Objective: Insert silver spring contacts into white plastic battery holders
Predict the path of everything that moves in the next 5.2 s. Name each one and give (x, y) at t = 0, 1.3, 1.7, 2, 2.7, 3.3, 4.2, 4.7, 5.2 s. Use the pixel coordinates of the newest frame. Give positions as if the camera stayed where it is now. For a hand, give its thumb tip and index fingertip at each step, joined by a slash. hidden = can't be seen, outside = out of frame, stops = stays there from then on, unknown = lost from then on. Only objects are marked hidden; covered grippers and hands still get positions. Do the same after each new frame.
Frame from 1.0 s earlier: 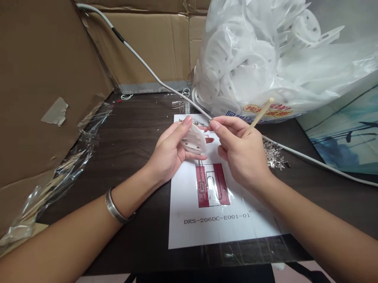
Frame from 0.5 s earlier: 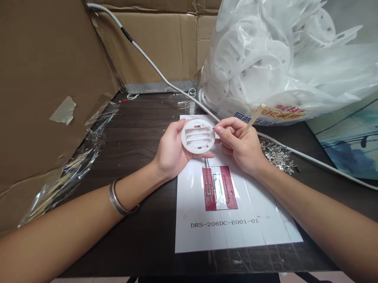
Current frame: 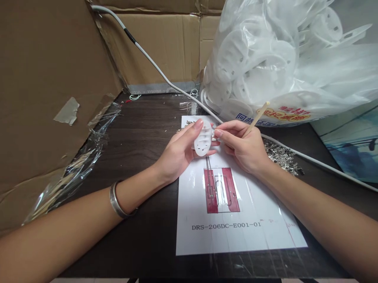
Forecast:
round white plastic battery holder: (203, 138) (208, 141) (208, 142) (208, 142) stops
wooden stick: (252, 124) (250, 128) (250, 129) (250, 129) (247, 130) (241, 131) (240, 137) (246, 135) (247, 134)
left hand: (204, 119)/(214, 127) (209, 124)/(215, 133) (208, 124)/(215, 132) (209, 125)/(216, 133) (208, 124)/(216, 135) (204, 120)/(219, 132) (210, 129)/(215, 138) (210, 127)/(214, 137) (208, 126)/(213, 136)
right hand: (213, 132)/(217, 131) (213, 130)/(218, 133) (214, 130)/(220, 135) (214, 130)/(221, 135) (213, 131)/(221, 136) (212, 130)/(220, 138) (213, 138)/(219, 141) stops

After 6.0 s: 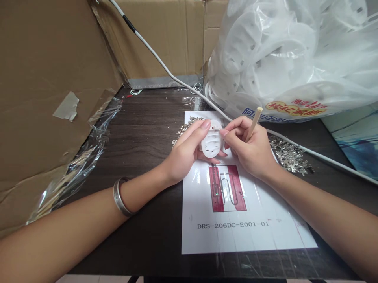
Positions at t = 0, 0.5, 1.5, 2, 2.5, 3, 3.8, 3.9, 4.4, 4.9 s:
round white plastic battery holder: (211, 139) (206, 138) (210, 143) (210, 151) (212, 154) (210, 158) (214, 154) (214, 153) (211, 147) (212, 149)
wooden stick: (252, 128) (246, 130) (249, 133) (242, 140) (242, 140) (242, 143) (264, 126) (271, 124) (281, 141) (275, 146)
silver spring contact: (219, 130) (219, 132) (223, 136) (219, 140) (220, 141) (221, 147) (221, 142) (221, 138) stops
left hand: (212, 119)/(221, 131) (201, 114)/(225, 134) (204, 121)/(224, 134) (207, 126)/(215, 145) (209, 127)/(214, 146) (213, 129)/(214, 156) (217, 134)/(220, 153) (217, 133)/(220, 150) (212, 127)/(215, 146) (211, 127)/(218, 148)
right hand: (219, 132)/(227, 134) (218, 132)/(226, 139) (221, 134)/(232, 151) (218, 141)/(229, 157) (219, 141)/(229, 156) (219, 147)/(235, 161) (236, 124)/(233, 145) (241, 122)/(234, 139) (256, 120)/(240, 139) (239, 132)/(229, 148)

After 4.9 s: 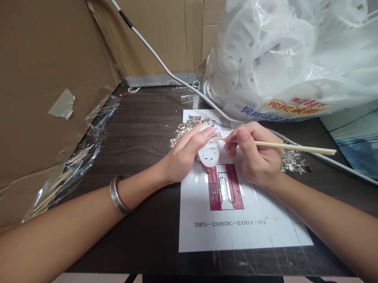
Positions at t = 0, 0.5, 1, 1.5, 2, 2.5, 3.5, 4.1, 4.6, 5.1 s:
round white plastic battery holder: (209, 148) (209, 149) (203, 140) (202, 135) (199, 135) (199, 137) (199, 137) (199, 137) (200, 141) (200, 143)
wooden stick: (272, 145) (268, 147) (279, 148) (278, 150) (268, 149) (264, 149) (263, 148) (265, 146) (266, 140) (267, 136)
left hand: (209, 125)/(216, 146) (211, 128)/(214, 149) (215, 135)/(220, 130) (214, 129)/(217, 125) (212, 129)/(214, 133) (212, 131)/(213, 134) (212, 129)/(212, 134) (213, 130)/(213, 133) (220, 139)/(221, 130) (218, 141)/(219, 134)
right hand: (236, 131)/(226, 147) (229, 132)/(226, 151) (250, 130)/(235, 146) (244, 132)/(231, 147) (234, 134)/(225, 138) (225, 136)/(223, 140) (224, 135)/(221, 139) (224, 134)/(220, 138) (222, 134)/(219, 138) (222, 131)/(215, 136)

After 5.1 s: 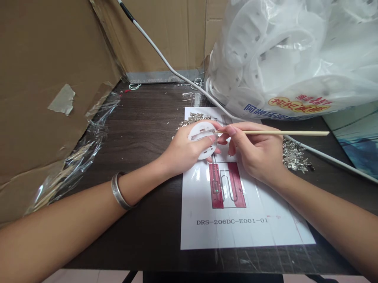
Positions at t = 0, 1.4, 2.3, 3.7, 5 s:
right hand: (225, 128)/(218, 132) (222, 128)/(215, 133) (232, 125)/(218, 131) (223, 134)/(223, 134) (224, 135)/(219, 129)

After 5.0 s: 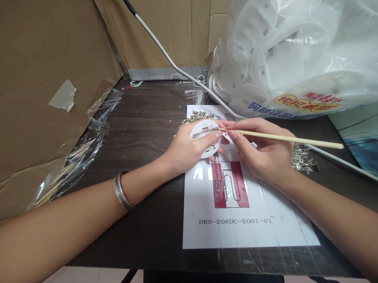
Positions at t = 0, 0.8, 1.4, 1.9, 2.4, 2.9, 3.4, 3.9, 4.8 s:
wooden stick: (278, 138) (281, 139) (282, 137) (279, 139) (278, 138) (269, 140) (261, 144) (275, 141) (279, 139)
left hand: (229, 134)/(227, 131) (229, 134)/(227, 131) (228, 134)/(227, 131) (228, 135)/(226, 132) (229, 138)/(228, 132) (228, 142)/(226, 130) (225, 143)/(227, 130) (225, 138)/(224, 131) (227, 135)/(225, 131)
right hand: (228, 134)/(224, 126) (229, 134)/(224, 129) (229, 134)/(223, 130) (227, 135)/(220, 132) (226, 134)/(221, 132) (223, 135)/(216, 134) (222, 136)/(213, 138) (226, 134)/(220, 131) (228, 134)/(221, 132)

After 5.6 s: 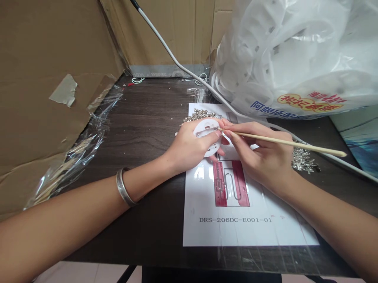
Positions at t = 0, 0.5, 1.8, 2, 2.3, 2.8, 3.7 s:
round white plastic battery holder: (207, 137) (212, 136) (213, 145) stops
wooden stick: (279, 141) (284, 125) (274, 124) (276, 125) (275, 125) (276, 121) (275, 124)
left hand: (228, 134)/(228, 132) (223, 105)/(230, 126) (212, 118)/(216, 137) (215, 117)/(218, 139) (214, 118)/(216, 140) (211, 121)/(223, 136) (213, 120)/(223, 141)
right hand: (227, 134)/(221, 133) (234, 122)/(228, 128) (229, 126)/(235, 133) (231, 126)/(235, 133) (229, 127)/(233, 141) (228, 125)/(231, 139) (230, 123)/(237, 138)

